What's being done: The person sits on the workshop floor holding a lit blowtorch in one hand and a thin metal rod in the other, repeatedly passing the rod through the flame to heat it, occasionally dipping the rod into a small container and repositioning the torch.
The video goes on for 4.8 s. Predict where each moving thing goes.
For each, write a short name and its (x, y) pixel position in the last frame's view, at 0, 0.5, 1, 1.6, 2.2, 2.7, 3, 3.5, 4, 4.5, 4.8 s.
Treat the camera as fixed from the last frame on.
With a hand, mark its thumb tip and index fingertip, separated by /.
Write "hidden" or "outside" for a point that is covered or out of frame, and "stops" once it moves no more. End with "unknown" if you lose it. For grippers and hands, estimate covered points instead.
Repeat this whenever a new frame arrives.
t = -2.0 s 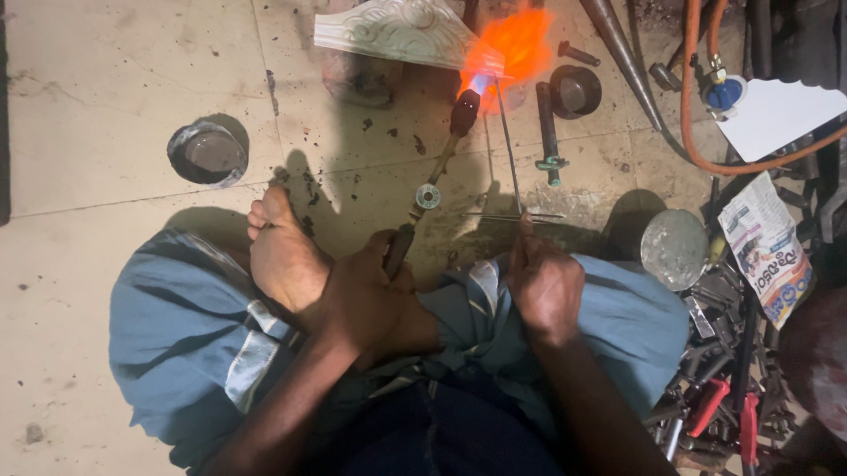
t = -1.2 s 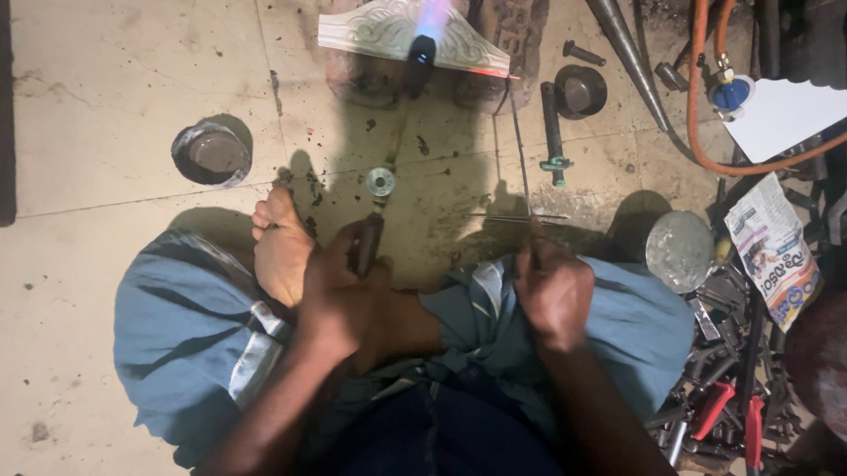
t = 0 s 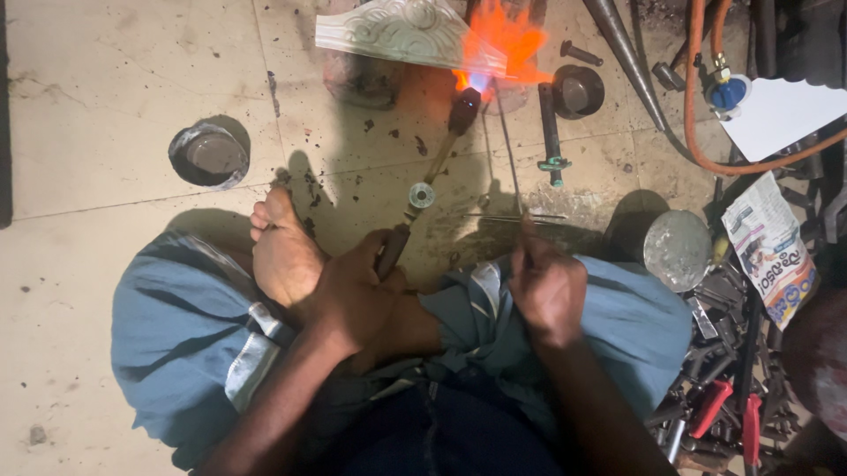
gas blowtorch: (426, 185) (426, 185) (425, 186) (424, 186) (423, 189) (421, 186) (421, 187) (428, 194) (383, 196) (416, 201) (419, 200)
thin metal rod: (516, 189) (524, 189) (523, 189) (524, 188) (526, 191) (525, 189) (525, 189) (585, 158) (644, 127) (633, 116) (632, 114)
left hand: (398, 271)/(392, 234) (400, 272)/(391, 235) (399, 272)/(393, 235) (398, 272)/(390, 236) (392, 278)/(391, 237) (393, 276)/(389, 233) (395, 280)/(388, 236) (398, 279)/(398, 240) (369, 291)/(376, 254) (388, 288)/(390, 247) (390, 289)/(391, 247)
right hand: (523, 243)/(523, 217) (525, 240)/(527, 217) (525, 240)/(528, 216) (524, 237)/(527, 216) (524, 239)/(527, 215) (526, 237)/(528, 214) (527, 238)/(530, 215) (559, 237)/(564, 222) (684, 154)/(666, 145) (675, 131)/(662, 130) (683, 131)/(665, 129)

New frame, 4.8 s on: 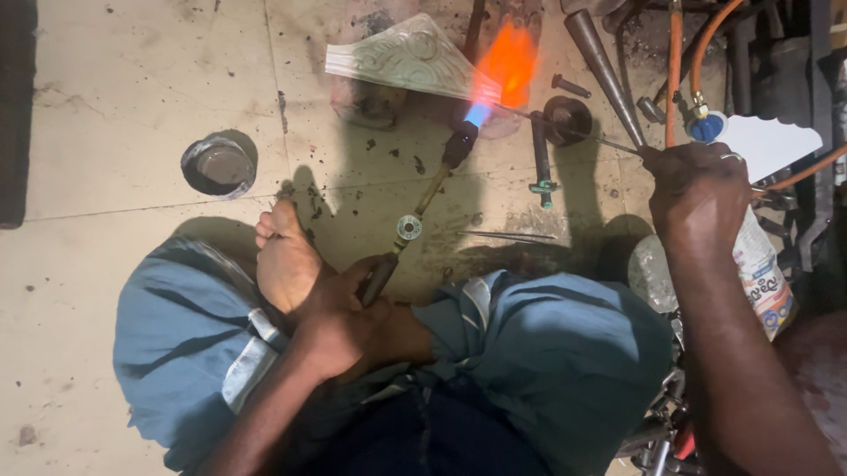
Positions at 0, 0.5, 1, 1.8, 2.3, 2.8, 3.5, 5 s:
gas blowtorch: (416, 217) (418, 216) (420, 217) (359, 202) (398, 214) (390, 216) (392, 214) (409, 220)
thin metal rod: (614, 144) (615, 134) (618, 125) (458, 268) stops
metal tweezers: (511, 237) (511, 237) (511, 237) (511, 237) (528, 184) (548, 126) (548, 128) (548, 134)
left hand: (384, 301)/(386, 260) (384, 301)/(387, 259) (386, 303)/(388, 261) (360, 297)/(372, 259) (370, 303)/(374, 258) (365, 303)/(377, 262) (365, 309)/(378, 264) (369, 310)/(384, 262)
right hand: (664, 161)/(648, 158) (673, 150)/(648, 144) (691, 133)/(668, 136) (525, 282)/(529, 262) (532, 184)/(519, 198) (542, 137)/(555, 130) (541, 135)/(549, 128) (540, 138)/(548, 132)

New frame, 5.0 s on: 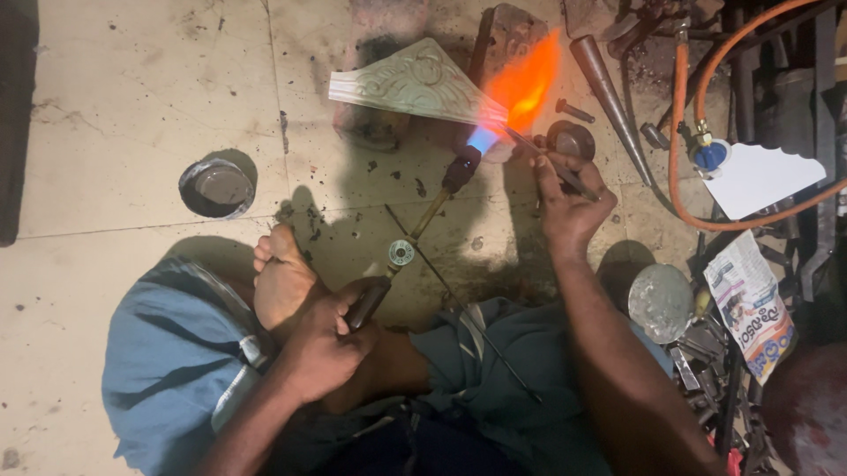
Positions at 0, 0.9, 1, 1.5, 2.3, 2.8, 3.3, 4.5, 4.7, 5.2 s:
gas blowtorch: (409, 242) (401, 244) (398, 243) (380, 239) (371, 242) (386, 246) (440, 262) (411, 247) stops
metal tweezers: (551, 163) (544, 166) (545, 167) (585, 166) (610, 180) (672, 185) (694, 224) (542, 178) stops
left hand: (366, 333)/(382, 284) (364, 335)/(380, 288) (364, 333)/(379, 286) (362, 331)/(371, 289) (355, 334)/(358, 290) (358, 341)/(362, 301) (404, 343)/(410, 293) (370, 335)/(378, 284) stops
right hand: (543, 162)/(550, 156) (536, 168)/(542, 162) (537, 166)/(545, 162) (585, 161)/(590, 159) (593, 167)/(604, 159) (670, 183)/(674, 178) (679, 224)/(665, 230) (544, 184)/(554, 172) (541, 178)/(550, 165) (541, 176)/(549, 167)

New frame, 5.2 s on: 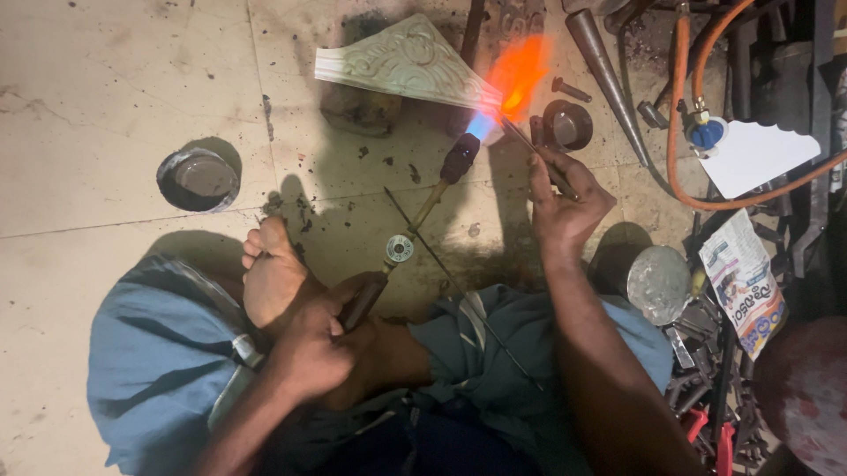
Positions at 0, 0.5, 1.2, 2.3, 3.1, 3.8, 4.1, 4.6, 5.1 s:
gas blowtorch: (408, 237) (407, 237) (371, 200) (414, 237) (413, 237) (356, 210) (384, 228) (409, 243) (397, 244)
thin metal rod: (457, 286) (457, 286) (457, 286) (609, 157) (607, 152) (630, 158) (612, 158) (613, 155) (622, 133)
metal tweezers: (540, 157) (540, 156) (524, 237) stops
left hand: (368, 327)/(375, 276) (363, 330)/(374, 278) (354, 311)/(348, 257) (378, 340)/(386, 295) (366, 342)/(381, 294) (342, 329)/(348, 295) (356, 339)/(355, 304) (370, 344)/(371, 290) (365, 343)/(366, 291)
right hand: (537, 159)/(545, 149) (536, 157)/(547, 146) (503, 281)/(496, 255) (630, 171)/(617, 162) (638, 167)/(619, 156) (661, 174)/(643, 161) (644, 176)/(622, 160) (642, 164)/(623, 156) (656, 143)/(629, 130)

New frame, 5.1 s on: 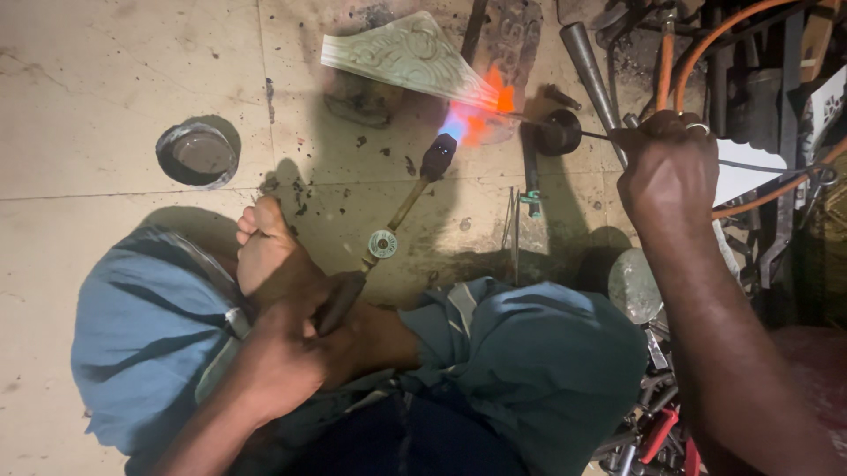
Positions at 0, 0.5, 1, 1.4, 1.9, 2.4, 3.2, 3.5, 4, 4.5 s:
gas blowtorch: (390, 231) (386, 233) (320, 214) (336, 223) (339, 224) (318, 223) (254, 211) (378, 238) (415, 233) (361, 240)
thin metal rod: (609, 138) (607, 143) (607, 140) (606, 132) (605, 131) (537, 222) (493, 204) stops
metal tweezers: (512, 231) (512, 231) (512, 231) (512, 231) (512, 231) (512, 231) (519, 219) (523, 220) (428, 278) hidden
left hand: (353, 325)/(357, 276) (340, 336)/(344, 310) (302, 324)/(306, 279) (316, 331)/(321, 298) (317, 333)/(322, 300) (299, 336)/(300, 284) (271, 332)/(276, 307) (353, 330)/(347, 296) (375, 327)/(384, 260) (331, 318)/(299, 268)
right hand: (639, 150)/(615, 137) (630, 151)/(614, 140) (631, 152)/(611, 137) (638, 139)/(616, 128) (638, 139)/(616, 128) (566, 258)/(563, 226) (510, 233)/(524, 223) (536, 241)/(543, 228) (418, 259)/(409, 212) (356, 285)/(366, 234)

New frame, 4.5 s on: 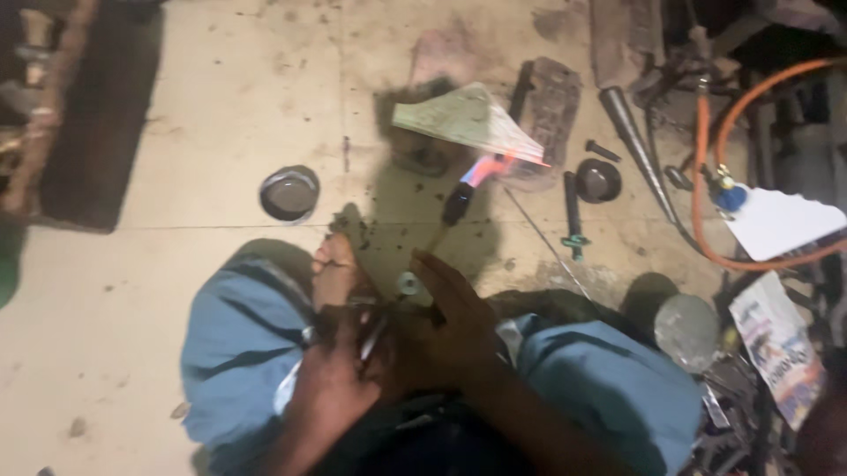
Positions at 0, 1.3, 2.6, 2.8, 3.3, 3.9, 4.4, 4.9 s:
gas blowtorch: (416, 274) (403, 275) (403, 275) (403, 275) (403, 275) (403, 275) (403, 275) (466, 264)
metal tweezers: hidden (413, 270) (368, 279) (443, 240) (563, 176) (555, 173) (552, 261) (535, 288)
small round metal cup of paste: (288, 193) (296, 238) (334, 279) (306, 251) (264, 218) (258, 224) stops
left hand: (382, 347)/(357, 298) (316, 278)/(267, 193) (350, 322)/(307, 238) (328, 288)/(272, 224) (290, 232)/(241, 190) (283, 254)/(232, 199) (368, 348)/(338, 315) (410, 331)/(411, 302)
right hand: (408, 316)/(421, 268) (472, 298)/(469, 280) (392, 324)/(407, 294) (486, 256)/(493, 243) (587, 193)/(578, 183) (568, 185)/(563, 179) (553, 284)/(544, 264) (430, 286)/(454, 236)

